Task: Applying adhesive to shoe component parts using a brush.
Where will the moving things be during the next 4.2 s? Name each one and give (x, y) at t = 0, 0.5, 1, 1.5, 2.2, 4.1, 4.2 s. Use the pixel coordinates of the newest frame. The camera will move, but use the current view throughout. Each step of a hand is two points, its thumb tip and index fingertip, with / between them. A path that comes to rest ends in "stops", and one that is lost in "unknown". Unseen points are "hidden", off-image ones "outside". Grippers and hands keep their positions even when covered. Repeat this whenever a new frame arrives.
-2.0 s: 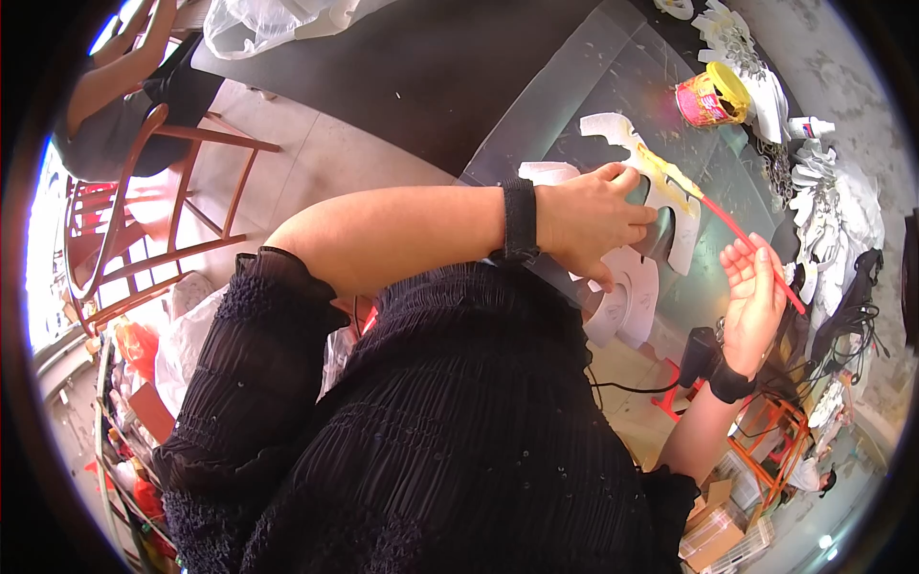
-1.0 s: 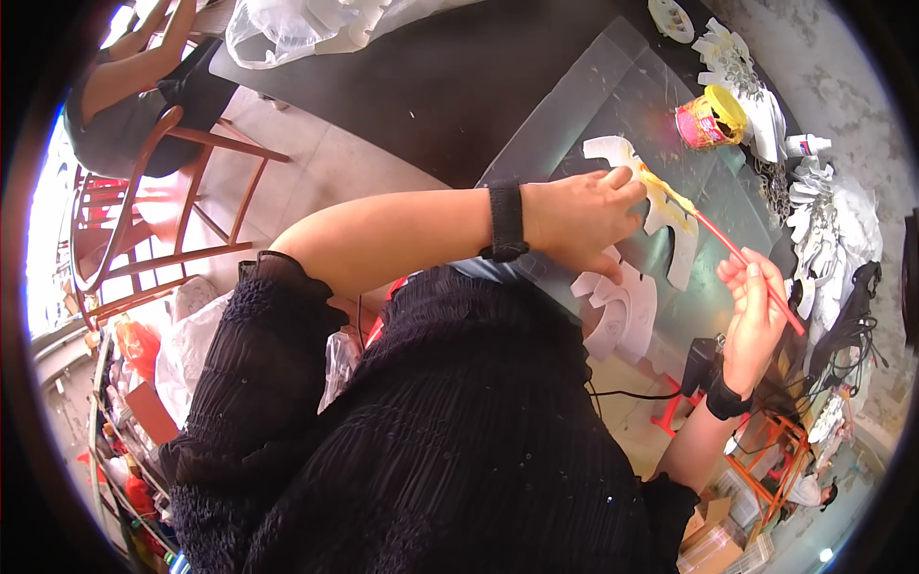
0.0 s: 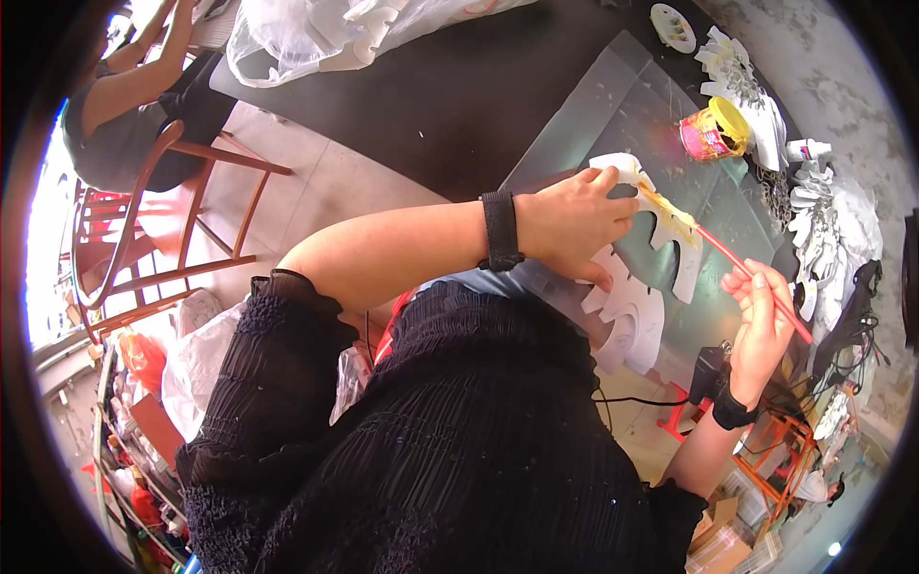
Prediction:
red-handled glue brush: (729, 255) (729, 247) (731, 246) (718, 261) (710, 276) (738, 305) (739, 307)
right hand: (761, 277)/(749, 263) (766, 273)/(754, 260) (772, 265)/(754, 255) (744, 293)/(739, 276) (727, 313)/(723, 298) (757, 341)/(754, 324) (760, 343)/(757, 326)

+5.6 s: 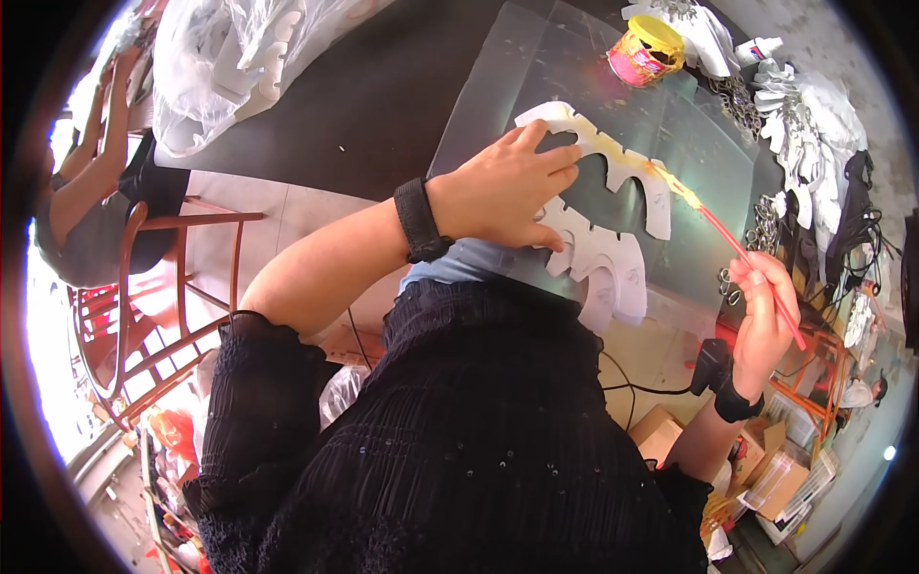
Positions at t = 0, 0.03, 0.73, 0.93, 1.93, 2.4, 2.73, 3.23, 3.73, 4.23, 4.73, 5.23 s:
red-handled glue brush: (732, 243) (733, 244) (722, 248) (738, 257) (742, 249) (778, 245) (731, 180) (640, 190) (656, 186) (666, 177) (652, 180) (651, 179)
right hand: (755, 273)/(750, 259) (757, 275)/(751, 260) (746, 281)/(740, 267) (762, 293)/(758, 276) (765, 294)/(763, 276) (806, 315)/(804, 290) (779, 243)/(769, 212) (673, 227)/(664, 206) (687, 221)/(680, 200) (705, 202)/(694, 190) (689, 217)/(679, 195) (681, 223)/(676, 201)

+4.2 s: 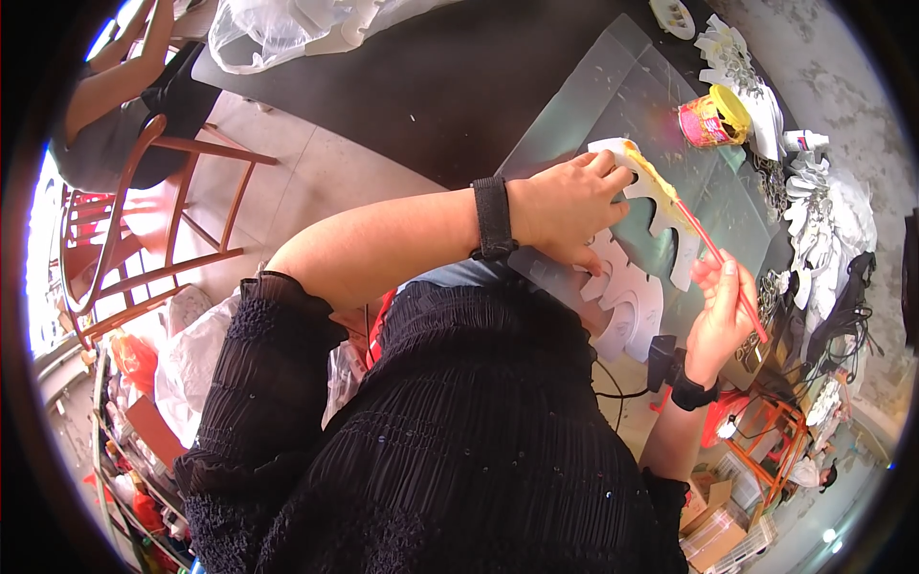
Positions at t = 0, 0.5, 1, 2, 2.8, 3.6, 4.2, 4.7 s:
right hand: (731, 267)/(723, 253) (710, 275)/(706, 253) (702, 278)/(703, 258) (731, 273)/(725, 252) (736, 275)/(730, 255) (740, 284)/(733, 263) (738, 281)/(730, 263) (734, 278)/(728, 259)

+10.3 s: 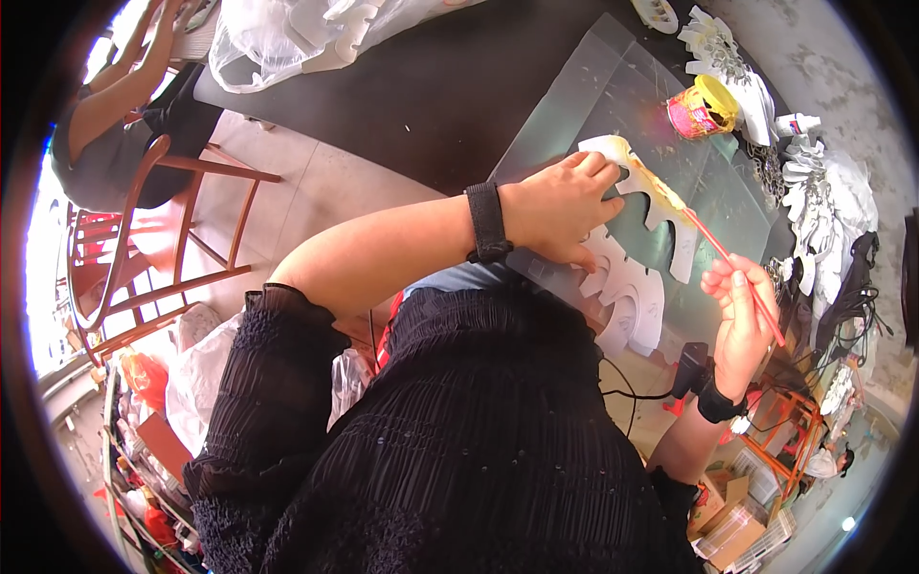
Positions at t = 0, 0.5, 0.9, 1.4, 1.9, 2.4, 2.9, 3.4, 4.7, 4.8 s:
red-handled glue brush: (712, 240) (722, 235) (730, 237) (714, 246) (727, 244) (712, 238) (715, 243) (724, 245) (772, 279) (773, 281)
right hand: (742, 274)/(733, 257) (750, 266)/(742, 249) (756, 273)/(749, 254) (746, 280)/(737, 263) (754, 279)/(748, 260) (739, 270)/(730, 252) (744, 281)/(736, 265) (745, 281)/(737, 263) (796, 355)/(793, 330) (796, 357)/(793, 331)

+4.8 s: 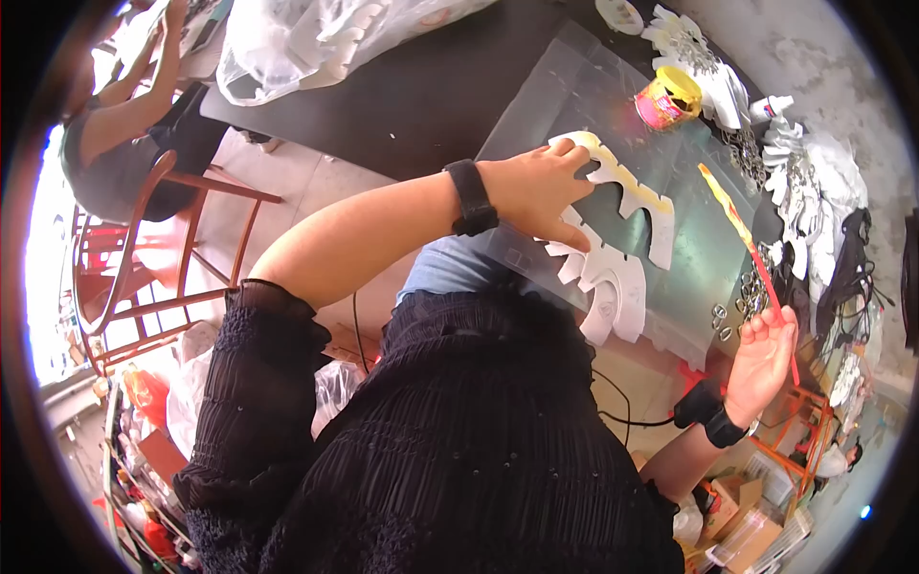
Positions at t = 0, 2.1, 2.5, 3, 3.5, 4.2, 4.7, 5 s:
red-handled glue brush: (758, 260) (718, 251) (712, 253) (720, 252) (714, 247) (705, 255) (707, 255) (721, 247)
left hand: (576, 242)/(588, 184) (598, 271)/(616, 233) stops
right hand: (791, 333)/(784, 308) (740, 283)/(735, 268) (730, 287)/(724, 276) (741, 288)/(735, 276) (739, 269)/(730, 258) (721, 287)/(720, 277) (730, 282)/(727, 269) (739, 286)/(739, 271)

